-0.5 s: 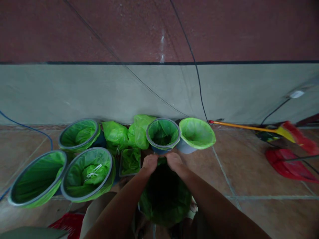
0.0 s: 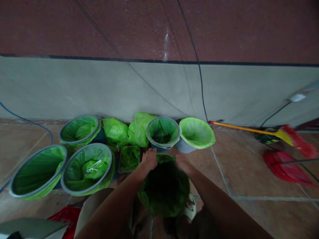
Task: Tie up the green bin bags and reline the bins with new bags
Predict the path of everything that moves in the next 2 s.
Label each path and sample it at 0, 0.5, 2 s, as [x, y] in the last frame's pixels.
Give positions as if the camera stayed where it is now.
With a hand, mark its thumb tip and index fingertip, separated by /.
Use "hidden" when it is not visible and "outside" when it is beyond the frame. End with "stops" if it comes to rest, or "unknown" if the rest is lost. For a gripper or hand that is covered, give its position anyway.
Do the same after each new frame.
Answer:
left hand: [154, 159]/[156, 150] [155, 155]/[156, 156] [158, 150]/[157, 152]

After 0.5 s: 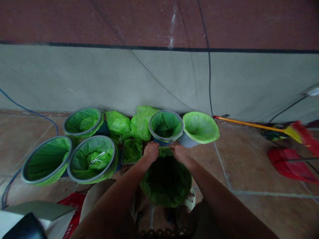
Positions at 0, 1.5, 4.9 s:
round bin with green liner: [166, 178] [168, 175] [231, 165]
left hand: [157, 149]/[158, 149] [160, 144]/[159, 146] [210, 153]/[206, 153]

